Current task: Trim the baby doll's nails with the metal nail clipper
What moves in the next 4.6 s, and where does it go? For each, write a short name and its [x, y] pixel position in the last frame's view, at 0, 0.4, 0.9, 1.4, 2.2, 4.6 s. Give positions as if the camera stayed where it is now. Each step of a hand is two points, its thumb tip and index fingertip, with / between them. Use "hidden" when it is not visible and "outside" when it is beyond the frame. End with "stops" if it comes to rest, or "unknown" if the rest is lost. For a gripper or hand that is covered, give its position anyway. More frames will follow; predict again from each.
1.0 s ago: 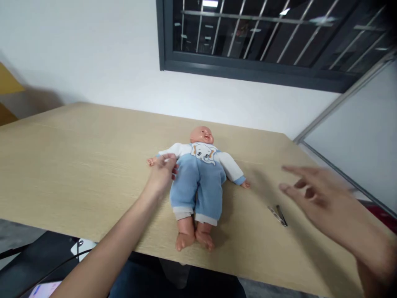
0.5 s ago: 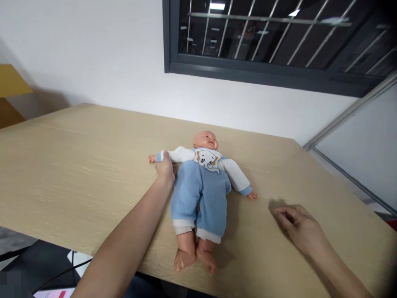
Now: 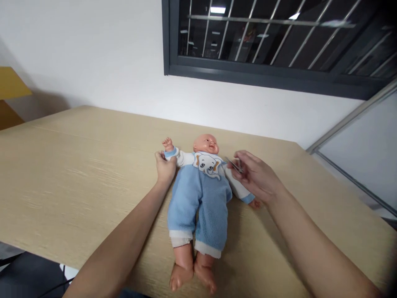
baby doll in blue and white outfit: [205, 195] [207, 200] [207, 202] [206, 200] [207, 198] [211, 201]
metal nail clipper: [235, 166] [186, 151] [189, 148] [186, 149] [184, 151] hidden
right hand: [234, 151]/[236, 158] [179, 144]/[184, 148] [181, 151]/[188, 136] [180, 151]/[186, 139] [181, 148]/[185, 141] unknown

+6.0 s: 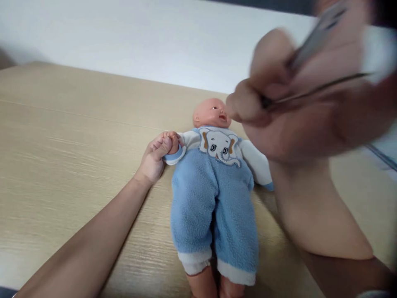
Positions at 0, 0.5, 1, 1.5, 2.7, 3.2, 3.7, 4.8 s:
metal nail clipper: hidden [193, 115] [191, 113] [186, 119] [186, 121] [189, 115] [186, 119] [187, 119]
left hand: [173, 135]/[177, 146] [168, 126]/[181, 135] [174, 127]/[183, 138] [175, 129]/[183, 145] [174, 129]/[183, 144] [175, 128]/[186, 139] [174, 128]/[183, 147] [174, 128]/[183, 145]

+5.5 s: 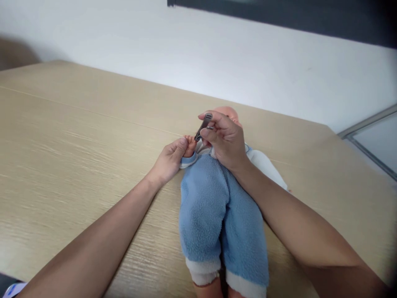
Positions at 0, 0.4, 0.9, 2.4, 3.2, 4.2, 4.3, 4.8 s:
baby doll in blue and white outfit: [221, 188] [222, 188] [222, 188] [226, 192] [227, 196] stops
metal nail clipper: [203, 127] [205, 126] [205, 126] [214, 155] [205, 157] [206, 156] stops
left hand: [191, 133]/[195, 152] [191, 134]/[198, 148] [192, 134]/[193, 140] [200, 142]/[198, 138] [200, 145]/[203, 138] [202, 147]/[201, 138] [202, 147]/[201, 137] [196, 144]/[201, 135]
right hand: [198, 132]/[198, 120] [199, 131]/[199, 118] [200, 131]/[199, 118] [206, 169]/[215, 150] [205, 163]/[205, 153] [206, 160]/[207, 151] [205, 160]/[207, 151] [204, 161]/[210, 148]

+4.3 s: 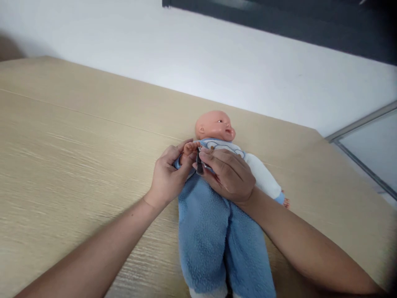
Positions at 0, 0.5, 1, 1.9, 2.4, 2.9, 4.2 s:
right hand: [198, 166]/[200, 157] [197, 167]/[203, 154] [199, 164]/[203, 158] [197, 166]/[200, 161] [196, 166]/[199, 162] [196, 166]/[200, 163] [197, 168]/[201, 165]

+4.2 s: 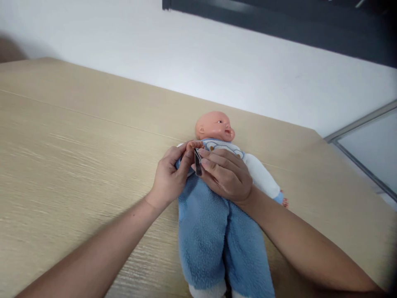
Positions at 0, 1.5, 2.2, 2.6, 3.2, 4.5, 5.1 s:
baby doll in blue and white outfit: [220, 204] [219, 204] [219, 200] [218, 198] [207, 202] [201, 195] [199, 195]
metal nail clipper: [198, 162] [201, 162] [251, 121] [281, 170] [289, 173] [222, 130] [225, 131]
left hand: [194, 151]/[200, 144] [195, 153]/[199, 141] [173, 145]/[165, 136] [153, 148]/[151, 135] [235, 201]/[254, 170] [220, 162]/[213, 172] [216, 159]/[210, 160]
right hand: [197, 167]/[200, 165] [198, 168]/[202, 165] [245, 124]/[258, 116] [296, 157]/[279, 168] [293, 161]/[279, 169] [228, 122]/[218, 112] [232, 121]/[221, 117]

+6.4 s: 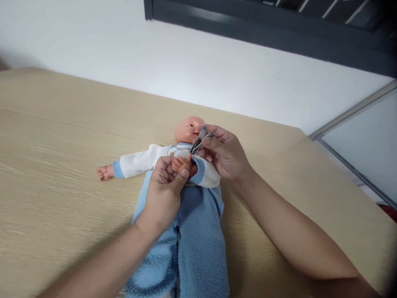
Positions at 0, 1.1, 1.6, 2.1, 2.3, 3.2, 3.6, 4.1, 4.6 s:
metal nail clipper: [199, 141] [202, 140] [203, 138] [203, 139] [203, 138] [207, 144] [203, 145] [199, 149] [198, 152]
left hand: [194, 166]/[182, 164] [195, 165]/[182, 165] [197, 165]/[184, 164] [199, 166]/[185, 164] [199, 166]/[186, 164] [214, 184]/[204, 176] [216, 184]/[214, 168] [217, 185]/[216, 172] [217, 186]/[218, 176]
right hand: [200, 137]/[199, 131] [201, 135]/[202, 133] [205, 135]/[202, 127] [203, 137]/[202, 128] [204, 136]/[202, 127] [205, 135]/[197, 128] [202, 135]/[191, 129] [194, 142]/[185, 134] [193, 148]/[182, 138]

